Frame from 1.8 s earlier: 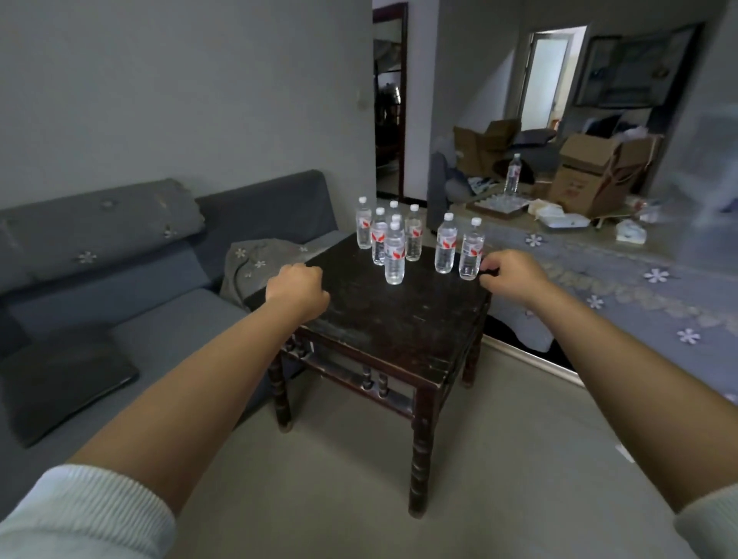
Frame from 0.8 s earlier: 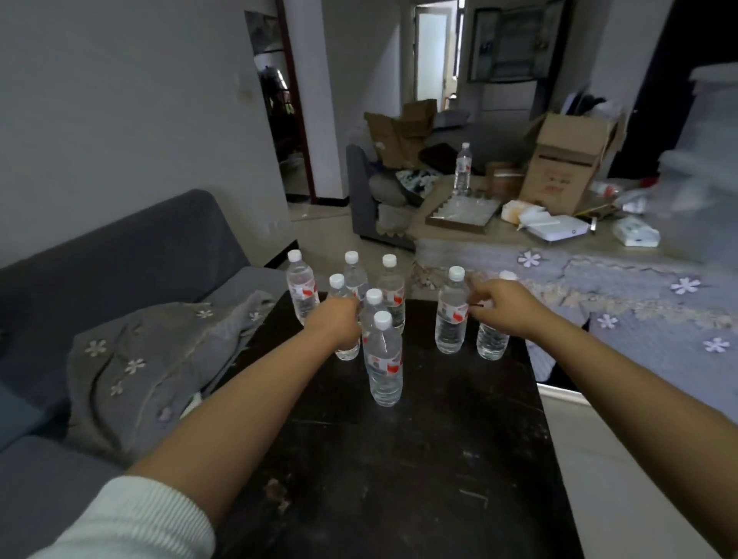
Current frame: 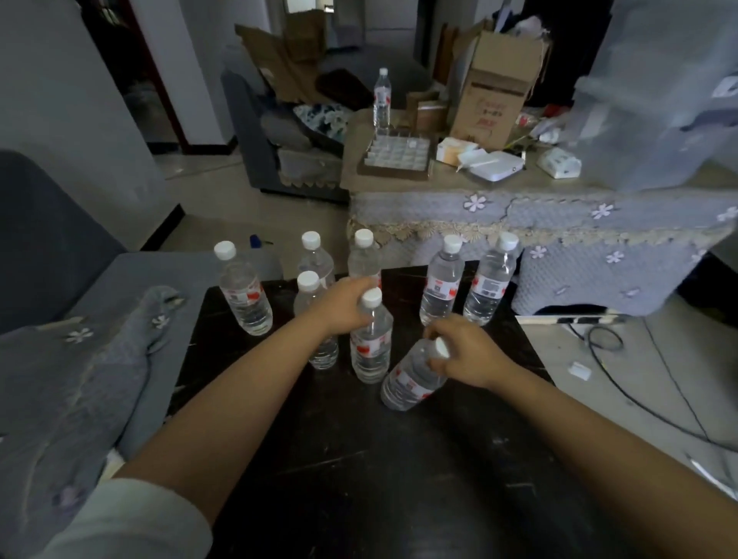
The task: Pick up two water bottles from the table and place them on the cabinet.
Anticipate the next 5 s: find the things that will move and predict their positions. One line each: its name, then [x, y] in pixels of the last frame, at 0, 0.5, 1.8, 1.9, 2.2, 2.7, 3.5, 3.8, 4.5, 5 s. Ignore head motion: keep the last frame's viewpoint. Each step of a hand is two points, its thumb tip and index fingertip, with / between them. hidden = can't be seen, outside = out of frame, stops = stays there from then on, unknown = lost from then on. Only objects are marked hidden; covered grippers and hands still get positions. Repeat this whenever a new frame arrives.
clear water bottle with red label: [413, 377] [527, 437] hidden hidden hidden hidden hidden hidden hidden hidden
clear water bottle with red label: [370, 339] [400, 371] hidden hidden hidden hidden hidden hidden hidden hidden
left hand: [370, 316]/[377, 283] [430, 339]/[422, 327] unknown
right hand: [425, 360]/[422, 340] [535, 392]/[537, 379] unknown

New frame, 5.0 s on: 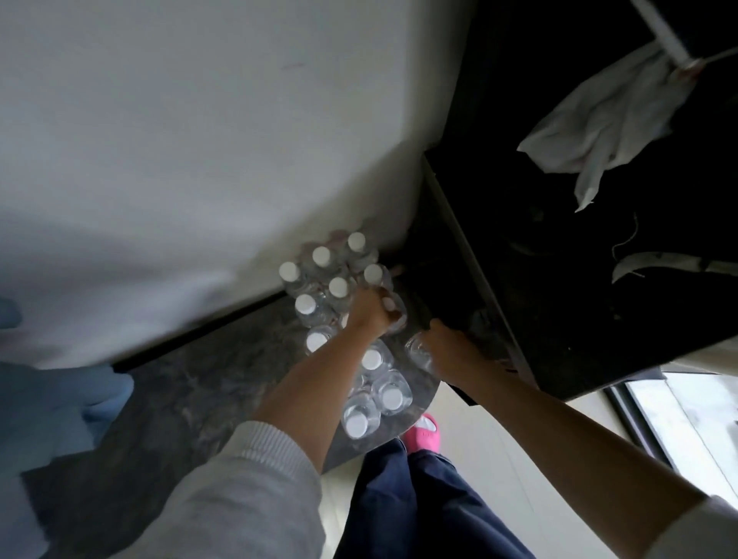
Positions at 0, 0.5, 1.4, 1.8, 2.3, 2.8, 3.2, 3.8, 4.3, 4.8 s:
clear water bottle with red label: [422, 352] [409, 349] [388, 348] [390, 354] hidden hidden hidden hidden hidden hidden
left hand: [395, 311]/[386, 300] [399, 310]/[388, 301] [349, 379]/[327, 352] [334, 367]/[319, 346] [160, 541]/[153, 527] outside unknown
right hand: [432, 346]/[423, 337] [419, 347]/[415, 335] [396, 339]/[398, 330] [392, 358]/[394, 326] [243, 412]/[238, 393] outside unknown

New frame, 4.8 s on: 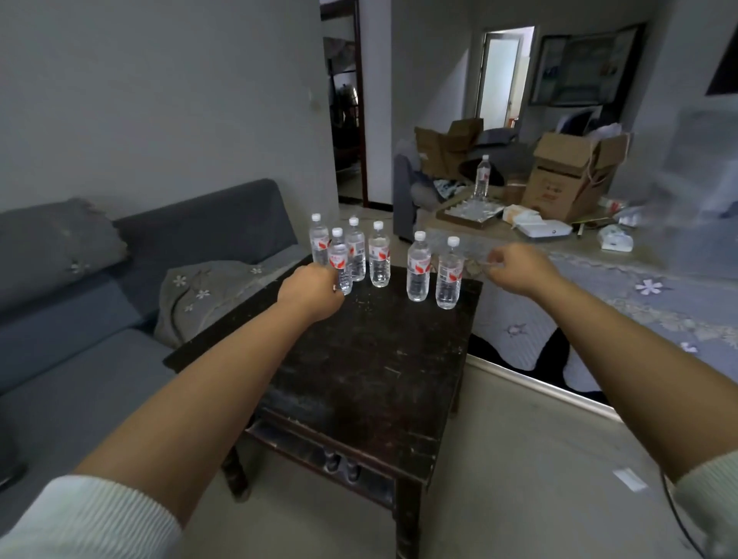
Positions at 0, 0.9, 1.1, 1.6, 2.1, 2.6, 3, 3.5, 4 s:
clear water bottle with red label: [419, 267] [418, 268] [421, 276] [424, 283] [528, 385] outside hidden hidden hidden
clear water bottle with red label: [450, 274] [448, 273] [450, 277] [461, 289] [586, 419] hidden hidden hidden hidden
left hand: [336, 291]/[330, 285] [415, 235]/[414, 229] [423, 242]/[427, 233] [430, 255]/[432, 254] [538, 347]/[551, 346] outside unknown
right hand: [486, 269]/[489, 265] [444, 247]/[459, 233] [444, 250]/[454, 239] [459, 267]/[469, 266] [594, 381]/[607, 375] unknown

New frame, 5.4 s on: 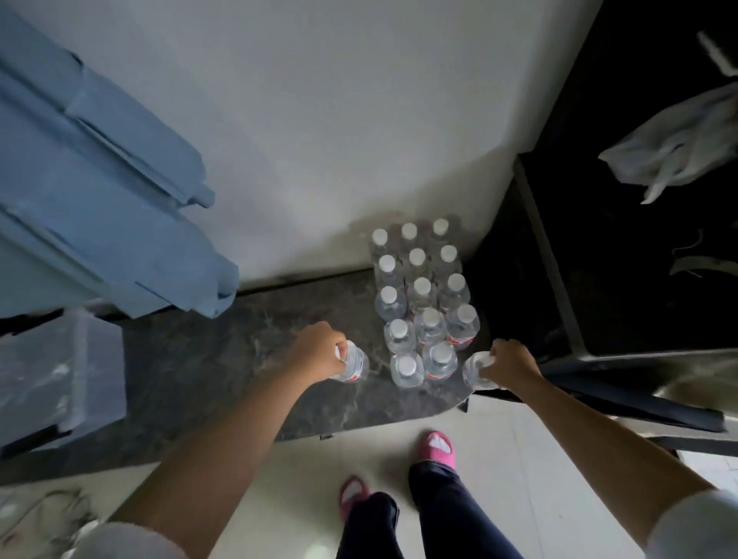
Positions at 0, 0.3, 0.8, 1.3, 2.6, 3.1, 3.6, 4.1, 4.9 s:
clear water bottle with red label: [349, 362] [354, 350] [345, 324] [346, 276] [357, 243] [354, 240] [342, 251] hidden hidden
clear water bottle with red label: [481, 370] [469, 358] [466, 353] [471, 352] [471, 352] [471, 352] [471, 352] hidden hidden
left hand: [339, 361]/[343, 356] [343, 351]/[348, 347] [338, 324]/[344, 321] [348, 275]/[347, 270] [357, 249]/[357, 244] [359, 239]/[357, 225] [269, 275]/[270, 290] outside unknown
right hand: [481, 366]/[493, 357] [471, 359]/[477, 342] [465, 348]/[471, 332] [413, 261]/[417, 257] [395, 259]/[397, 241] [392, 251]/[394, 234] [341, 256]/[335, 246] [61, 444]/[64, 429] unknown

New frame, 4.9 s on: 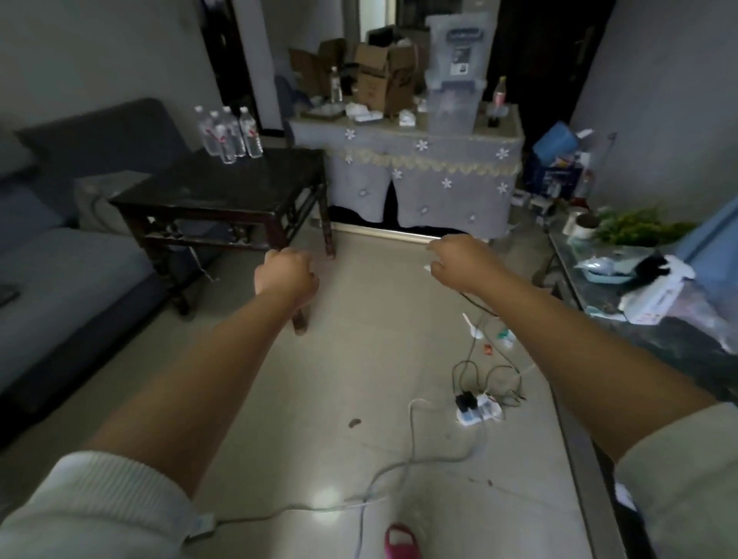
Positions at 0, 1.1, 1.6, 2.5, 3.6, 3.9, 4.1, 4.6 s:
clear water bottle with red label: [224, 139] [224, 139] [224, 139] [220, 142] [238, 153] [250, 174] [256, 195] [313, 233]
clear water bottle with red label: [250, 134] [250, 134] [250, 134] [247, 135] [253, 168] [254, 186] [245, 223] [278, 291]
left hand: [308, 271]/[307, 262] [129, 142]/[127, 139] [160, 112]/[159, 111] [215, 119]/[220, 118] [234, 131]/[239, 131] [242, 148]/[249, 146] [245, 165]/[252, 163] [303, 201]/[308, 196]
right hand: [436, 263]/[434, 251] [215, 131]/[219, 127] [219, 98]/[225, 100] [237, 112]/[240, 106] [235, 138]/[241, 139] [228, 151]/[237, 151] [221, 175]/[233, 178] [263, 235]/[265, 231]

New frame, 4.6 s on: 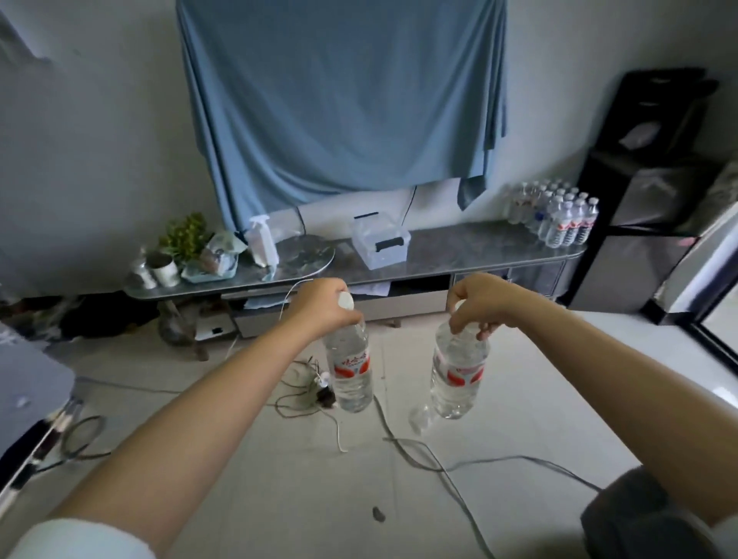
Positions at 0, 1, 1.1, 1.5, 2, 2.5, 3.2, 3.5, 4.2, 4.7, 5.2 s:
clear water bottle with red label: [349, 361] [494, 193] [502, 185] [515, 164] [531, 166] [533, 185] [530, 196] stops
clear water bottle with red label: [458, 368] [559, 215] [561, 208] [561, 197] [550, 196] [541, 209] [534, 220] [532, 221] [529, 217] [528, 206] hidden
left hand: [361, 316]/[355, 306] [502, 172]/[499, 166] [511, 164]/[505, 160] [525, 147]/[520, 144] [536, 154]/[530, 155] [533, 180]/[529, 181] [533, 194]/[528, 195] [534, 194]/[529, 195] [516, 199]/[513, 202] [513, 189]/[509, 194] [482, 181]/[474, 186]
right hand: [451, 331]/[453, 321] [561, 184]/[562, 180] [564, 180]/[566, 174] [561, 170]/[561, 168] [555, 172]/[555, 171] [549, 187]/[549, 188] [540, 201]/[539, 203] [538, 201]/[537, 203] [531, 196]/[532, 199] [531, 184]/[528, 186] [489, 165]/[484, 169]

